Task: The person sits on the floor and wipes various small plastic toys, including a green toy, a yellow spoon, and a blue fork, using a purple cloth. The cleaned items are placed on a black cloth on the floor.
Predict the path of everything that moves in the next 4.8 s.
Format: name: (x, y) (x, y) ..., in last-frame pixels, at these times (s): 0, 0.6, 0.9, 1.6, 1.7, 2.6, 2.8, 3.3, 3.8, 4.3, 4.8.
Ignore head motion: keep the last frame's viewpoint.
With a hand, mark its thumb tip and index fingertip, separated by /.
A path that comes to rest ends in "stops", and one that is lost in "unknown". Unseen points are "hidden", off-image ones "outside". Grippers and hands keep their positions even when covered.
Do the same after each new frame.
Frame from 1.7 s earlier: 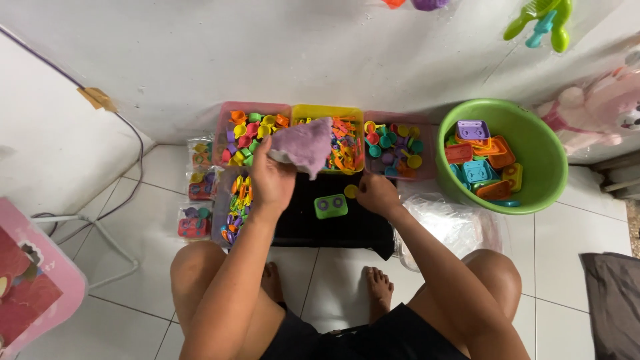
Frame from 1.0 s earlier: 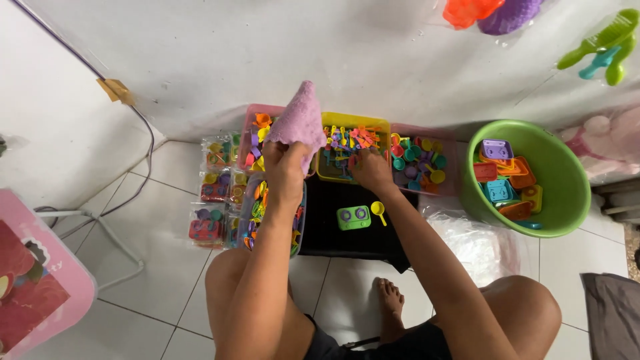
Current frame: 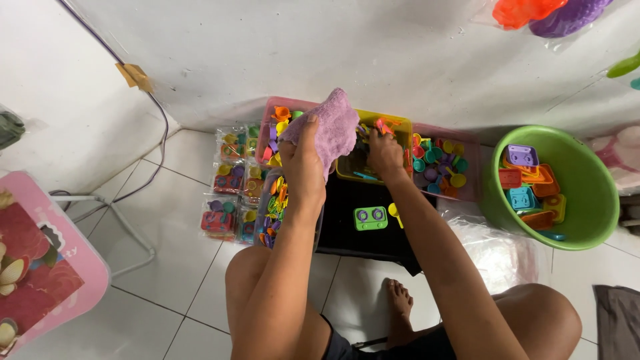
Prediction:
purple cloth: (328, 128) (337, 128) (336, 128) (350, 134) (355, 138) (412, 194) (407, 190) (414, 188) (407, 192) (411, 204) (409, 205)
blue toy fork and utensil set: hidden (370, 153) (374, 150) (392, 132) (404, 131) (417, 223) (416, 216) (415, 197) (421, 208) (427, 215) (421, 217)
left hand: (322, 108)/(314, 131) (334, 109)/(322, 129) (331, 109)/(320, 129) (332, 110)/(339, 130) (344, 118)/(349, 142) (427, 213)/(409, 208) (429, 205)/(416, 193) (385, 166)/(411, 171) (394, 196)/(392, 189) (429, 197)/(415, 197) (425, 200)/(413, 203)
right hand: (379, 149)/(380, 134) (381, 153)/(381, 141) (385, 149)/(392, 136) (407, 134)/(411, 132) (425, 133)/(428, 132) (418, 206)/(421, 197) (423, 196)/(427, 192) (426, 192)/(430, 186) (432, 197)/(437, 190) (427, 199)/(428, 193) (425, 200)/(427, 193)

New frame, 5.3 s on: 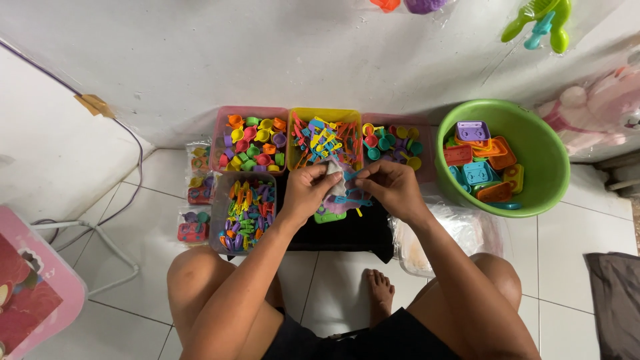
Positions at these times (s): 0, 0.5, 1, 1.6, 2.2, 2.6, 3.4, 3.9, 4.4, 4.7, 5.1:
blue toy fork and utensil set: (351, 190) (345, 178) (349, 180) (353, 175) (353, 179) (351, 179) (352, 177) (352, 177) (347, 168) stops
left hand: (343, 177)/(339, 179) (323, 155)/(329, 170) (343, 181)/(338, 174) (319, 163)/(330, 164) (344, 185)/(344, 182) (340, 181)/(342, 181) (344, 181)/(339, 179) (341, 179)/(338, 180) (329, 169)/(332, 175) (343, 175)/(334, 162) (341, 181)/(337, 167)
right hand: (358, 182)/(359, 176) (357, 181)/(355, 168) (356, 179)/(353, 167) (359, 176)/(359, 161) (357, 182)/(352, 168) (355, 182)/(351, 169) (357, 182)/(354, 167) (356, 182)/(353, 165) (350, 187)/(348, 167) (354, 181)/(350, 160) (354, 184)/(350, 163)

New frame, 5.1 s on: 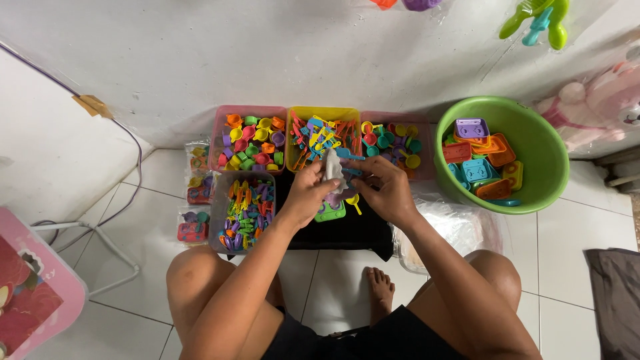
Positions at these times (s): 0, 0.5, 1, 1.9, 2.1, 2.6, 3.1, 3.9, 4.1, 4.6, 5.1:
purple cloth: (334, 177) (333, 179) (337, 180) (336, 173) (340, 174) (346, 194) (351, 192) (351, 189) (351, 194) (345, 189) (343, 178)
blue toy fork and utensil set: (350, 166) (346, 167) (350, 163) (362, 147) (344, 158) (358, 185) (365, 187) (362, 181) (362, 181) (363, 178) (361, 169)
left hand: (341, 180)/(337, 165) (336, 165)/(335, 181) (341, 179)/(341, 174) (308, 152)/(324, 155) (311, 155)/(332, 158) (350, 174)/(354, 186) (354, 182)/(351, 186) (360, 185)/(354, 185) (355, 184)/(350, 190) (349, 176)/(337, 187) (326, 174)/(329, 175)
right hand: (354, 183)/(350, 161) (356, 174)/(354, 162) (355, 179)/(360, 166) (373, 165)/(372, 164) (347, 188)/(343, 189) (364, 175)/(364, 163) (363, 176)/(365, 165) (366, 171)/(370, 157) (366, 171)/(371, 158) (363, 174)/(368, 158) (365, 170)/(375, 147)

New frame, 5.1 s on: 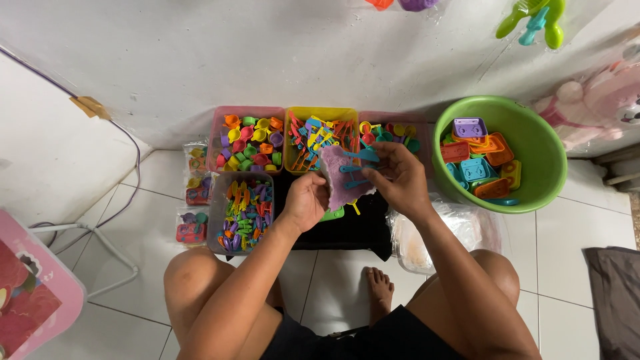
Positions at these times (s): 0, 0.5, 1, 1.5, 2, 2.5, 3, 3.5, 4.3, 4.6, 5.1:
purple cloth: (341, 177) (343, 183) (343, 172) (345, 177) (348, 184) (346, 186) (299, 146) (282, 139) (248, 127) (226, 131) (176, 134)
blue toy fork and utensil set: (359, 168) (361, 170) (362, 168) (364, 167) (365, 169) (360, 174) (364, 173) (333, 204) stops
left hand: (324, 174)/(326, 175) (356, 187)/(345, 184) (348, 185)/(347, 181) (348, 186)/(345, 179) (352, 186)/(351, 183) (346, 180)/(342, 194) (293, 146)/(292, 155) (267, 139)/(268, 134) (245, 132)/(257, 136) (218, 129)/(243, 131) (145, 135)/(160, 123)
right hand: (363, 169)/(373, 146) (359, 181)/(368, 144) (355, 182)/(364, 147) (357, 181)/(365, 148) (355, 181)/(361, 144) (352, 188)/(353, 157) (363, 179)/(366, 151) (345, 211)/(335, 203) (254, 147)/(250, 133) (240, 152)/(232, 147) (295, 124)/(291, 119)

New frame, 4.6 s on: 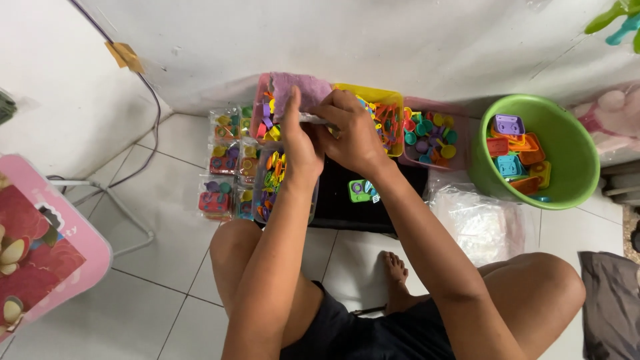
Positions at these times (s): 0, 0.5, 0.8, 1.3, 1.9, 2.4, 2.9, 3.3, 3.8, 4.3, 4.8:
purple cloth: (300, 95) (253, 92) (252, 97) (232, 95) (241, 107) (359, 169) (325, 197) (307, 186) (302, 185) (309, 175) (401, 163)
green toy cup: hidden hidden hidden hidden (300, 110) (376, 167) (343, 141) hidden hidden hidden hidden
red toy cup: hidden hidden hidden hidden hidden hidden hidden hidden hidden (324, 106) (419, 142)
left hand: (291, 92)/(310, 98) (222, 88)/(236, 78) (216, 79)/(224, 75) (185, 79)/(200, 73) (196, 94)/(211, 87) (341, 139)/(347, 137) (287, 178)/(303, 178) (273, 192)/(289, 175) (276, 193)/(289, 170) (272, 172)/(298, 154) (393, 140)/(397, 122)
right hand: (314, 120)/(309, 114) (362, 97)/(359, 91) (316, 128)/(312, 121) (303, 113)/(301, 111) (301, 119)/(300, 116) (362, 180)/(376, 156) (332, 148)/(334, 140) (291, 104)/(295, 106) (281, 122)/(276, 115) (323, 120)/(328, 95) (405, 163)/(424, 121)

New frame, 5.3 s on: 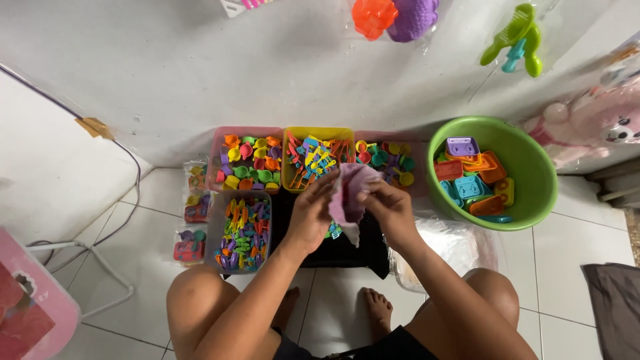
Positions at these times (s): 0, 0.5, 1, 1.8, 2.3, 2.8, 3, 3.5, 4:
purple cloth: (351, 195) (348, 196) (345, 212) (338, 206) (360, 189) (350, 203) (349, 204) (348, 210) (345, 200)
red toy cup: (346, 192) hidden hidden hidden (358, 180) (347, 194) (345, 197) (342, 199) (335, 204)
left hand: (334, 191)/(337, 169) (346, 197)/(343, 183) (338, 197)/(342, 191) (335, 196)/(342, 195) (318, 183)/(323, 168) (342, 204)/(347, 189) (352, 207)/(348, 195) (343, 210)/(341, 192) (339, 208)/(336, 194)
right hand: (361, 188)/(367, 192) (341, 210)/(343, 204) (340, 211)/(344, 207) (343, 215)/(347, 212) (361, 197)/(364, 193) (358, 208)/(357, 202) (354, 210)/(352, 204) (344, 223)/(350, 211) (345, 220)/(334, 203)

